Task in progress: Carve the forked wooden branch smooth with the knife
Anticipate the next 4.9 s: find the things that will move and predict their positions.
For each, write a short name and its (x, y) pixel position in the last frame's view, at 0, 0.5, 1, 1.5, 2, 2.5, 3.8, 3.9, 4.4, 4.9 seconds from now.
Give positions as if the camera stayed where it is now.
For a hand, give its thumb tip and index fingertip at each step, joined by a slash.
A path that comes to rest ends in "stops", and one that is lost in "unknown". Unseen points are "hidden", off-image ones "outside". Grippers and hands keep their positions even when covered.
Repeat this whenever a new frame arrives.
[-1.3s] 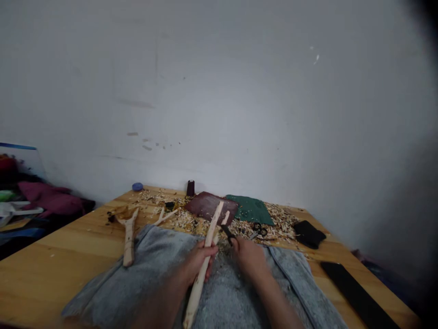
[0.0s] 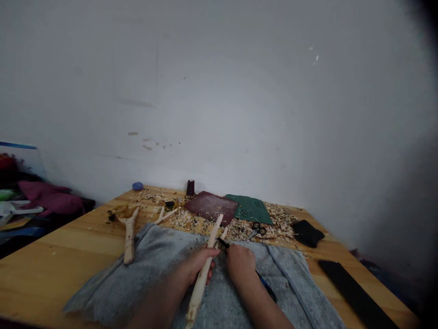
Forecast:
long pale forked wooden branch: (206, 269) (207, 268) (208, 269) (205, 258) (204, 254) (206, 256) (208, 256) (207, 254) stops
black and blue utility knife: (236, 255) (234, 252) (233, 252) (249, 238) (242, 234) (236, 235) (241, 233) (240, 232) (239, 242) (243, 240)
left hand: (218, 251)/(215, 254) (218, 259)/(215, 256) (220, 260)/(217, 258) (216, 241)/(212, 245) (217, 243)/(211, 244) (218, 245)/(213, 249) (221, 249)/(215, 252) (219, 247)/(214, 250) stops
right hand: (234, 252)/(231, 255) (229, 249)/(227, 253) (228, 243)/(227, 254) (242, 226)/(243, 239) (237, 231)/(233, 231) (236, 237)/(233, 233) (237, 234)/(236, 242) (236, 233)/(235, 239) (235, 239)/(231, 236) (240, 238)/(235, 231)

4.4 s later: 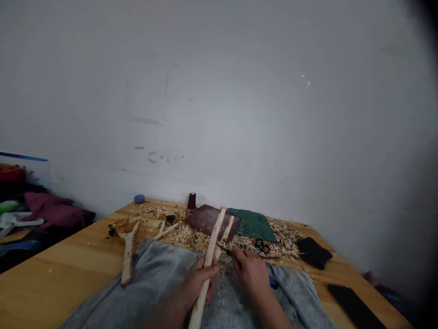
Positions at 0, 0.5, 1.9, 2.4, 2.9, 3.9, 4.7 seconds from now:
long pale forked wooden branch: (207, 271) (208, 273) (205, 264) (197, 263) (193, 268) (201, 262) (197, 269)
black and blue utility knife: (242, 261) (246, 260) (233, 253) (232, 251) (226, 261) (232, 257) (231, 258)
left hand: (219, 265)/(213, 266) (221, 266)/(215, 268) (210, 256)/(213, 256) (206, 251)/(208, 267) (203, 249)/(206, 257) (212, 265)/(212, 257) (211, 265)/(210, 259)
right hand: (237, 258)/(234, 255) (243, 257)/(237, 249) (236, 261)/(232, 252) (234, 260)/(231, 249) (229, 268)/(225, 260) (236, 263)/(235, 262) (234, 265)/(234, 264)

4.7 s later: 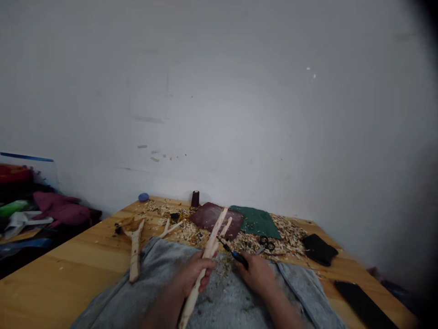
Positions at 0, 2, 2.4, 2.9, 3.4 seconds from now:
long pale forked wooden branch: (203, 268) (206, 265) (205, 265) (209, 263) (212, 268)
black and blue utility knife: (235, 256) (237, 255) (241, 248) (238, 248) (230, 256)
left hand: (216, 264)/(215, 257) (219, 258)/(215, 261) (218, 257)/(214, 260) (219, 259)/(216, 259) (223, 269)/(220, 249)
right hand: (239, 264)/(239, 262) (241, 261)/(240, 257) (244, 256)/(244, 250) (243, 256)/(239, 247) (237, 263)/(231, 255)

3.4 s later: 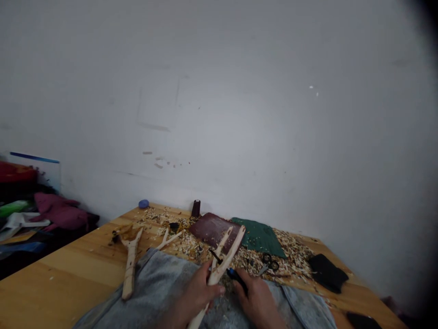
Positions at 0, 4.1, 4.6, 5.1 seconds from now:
long pale forked wooden branch: (212, 286) (206, 270) (206, 277) (205, 277)
black and blue utility knife: (232, 273) (255, 258) (249, 259) (249, 258)
left hand: (225, 288)/(222, 265) (211, 265)/(210, 279) (214, 261)/(216, 271) (216, 266)/(216, 271)
right hand: (239, 282)/(233, 272) (257, 265)/(253, 255) (254, 267)/(252, 259) (254, 266)/(252, 261)

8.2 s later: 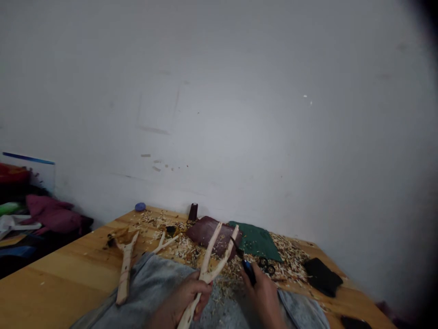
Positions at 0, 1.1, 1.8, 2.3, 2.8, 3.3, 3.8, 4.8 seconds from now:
long pale forked wooden branch: (201, 287) (199, 287) (199, 286) (199, 285) (201, 287) (203, 286) (207, 281) (215, 282)
black and blue utility knife: (246, 265) (228, 285) (235, 274) (231, 279) (242, 272) (244, 269) (238, 271) (243, 270)
left hand: (211, 288)/(208, 287) (208, 288)/(207, 281) (209, 286)/(208, 279) (209, 286)/(209, 276) (214, 284)/(213, 278) (216, 275)/(211, 282) (213, 267)/(213, 263) (221, 280)/(218, 289)
right hand: (246, 273)/(245, 272) (231, 292)/(230, 291) (239, 283)/(238, 281) (235, 286)/(234, 283) (245, 278)/(244, 278) (246, 276)/(246, 275) (241, 282)/(238, 279) (244, 275)/(243, 272)

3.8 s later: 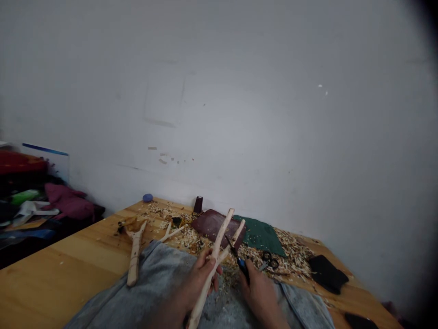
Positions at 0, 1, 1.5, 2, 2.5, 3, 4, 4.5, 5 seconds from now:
black and blue utility knife: (241, 262) (246, 262) (245, 261) (241, 264) (240, 262) (233, 268) stops
left hand: (217, 257)/(217, 253) (225, 269)/(221, 278) (225, 270)/(220, 276) (221, 266)/(220, 269) (217, 263)/(220, 259) (214, 262)/(217, 258) (218, 269)/(217, 266) (219, 273)/(221, 268) (220, 273)/(220, 270)
right hand: (244, 273)/(241, 270) (247, 266)/(246, 264) (246, 268)/(246, 268) (244, 272)/(244, 271) (244, 272)/(243, 270) (235, 278)/(234, 275) (232, 278)/(231, 285) (234, 278)/(234, 279) (235, 278)/(234, 279)

